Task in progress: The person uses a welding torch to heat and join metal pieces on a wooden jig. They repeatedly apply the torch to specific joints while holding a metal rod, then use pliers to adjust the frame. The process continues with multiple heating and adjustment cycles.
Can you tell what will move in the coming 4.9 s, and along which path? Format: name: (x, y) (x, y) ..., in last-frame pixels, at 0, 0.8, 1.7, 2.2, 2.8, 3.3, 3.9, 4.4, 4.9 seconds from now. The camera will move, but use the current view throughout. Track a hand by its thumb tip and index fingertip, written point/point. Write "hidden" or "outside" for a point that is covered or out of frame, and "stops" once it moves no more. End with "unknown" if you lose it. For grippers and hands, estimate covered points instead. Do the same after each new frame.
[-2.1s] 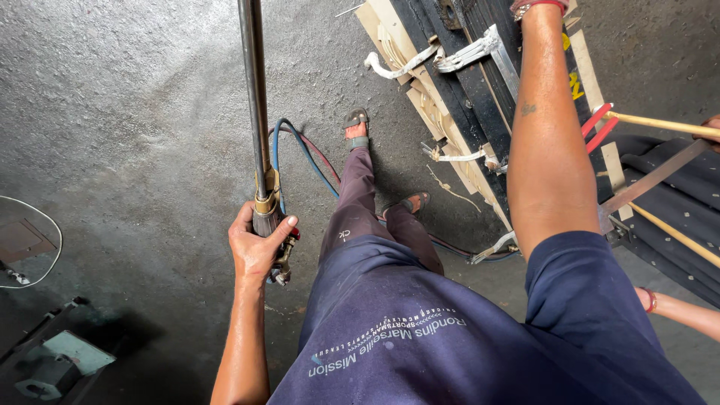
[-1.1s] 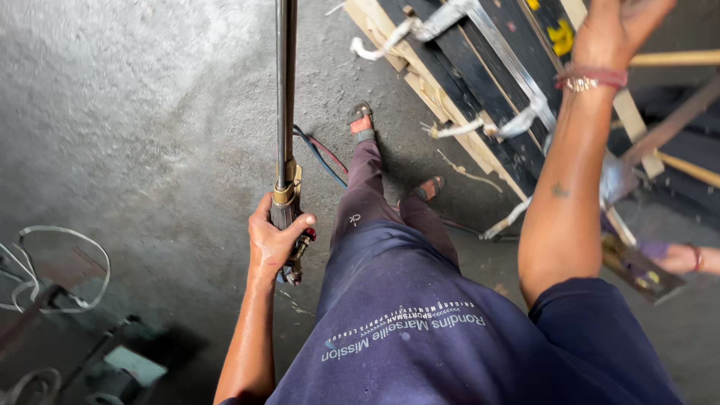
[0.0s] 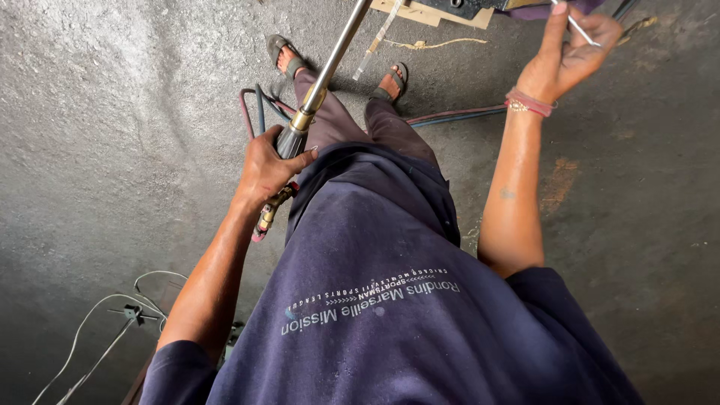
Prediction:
thin metal filler rod: (575, 24) (533, 9) (522, 3) (519, 2) (520, 0) (519, 0) outside outside outside
right hand: (566, 13)/(581, 25) outside outside outside outside outside outside outside outside

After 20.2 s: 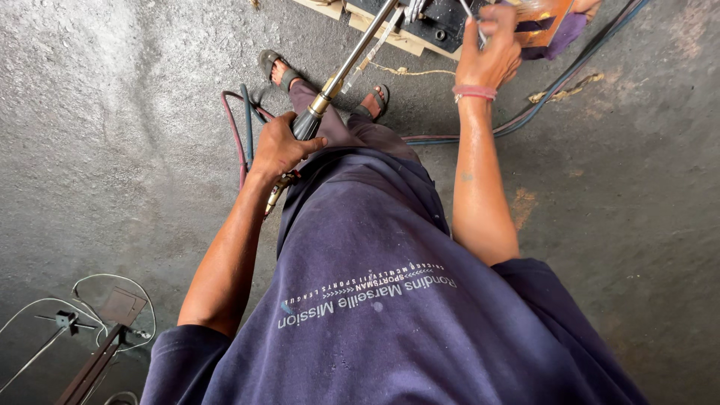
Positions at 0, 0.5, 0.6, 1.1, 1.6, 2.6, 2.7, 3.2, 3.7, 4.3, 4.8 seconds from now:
right hand: (473, 18)/(487, 16) (468, 36)/(476, 37) (467, 35)/(475, 37) (473, 25)/(480, 29) (471, 27)/(477, 31) (472, 22)/(479, 25) (471, 18)/(478, 22) stops

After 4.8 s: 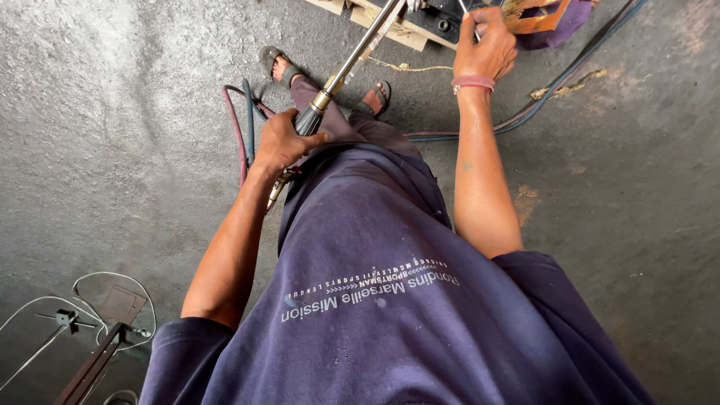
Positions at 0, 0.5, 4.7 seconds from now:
gas welding torch: (324, 96) (324, 95) (135, 123)
thin metal filler rod: (465, 10) (468, 9) outside
left hand: (327, 141)/(303, 133) (328, 139)/(306, 130) (164, 150)/(155, 151)
right hand: (466, 13)/(475, 18) (468, 11)/(476, 19) outside

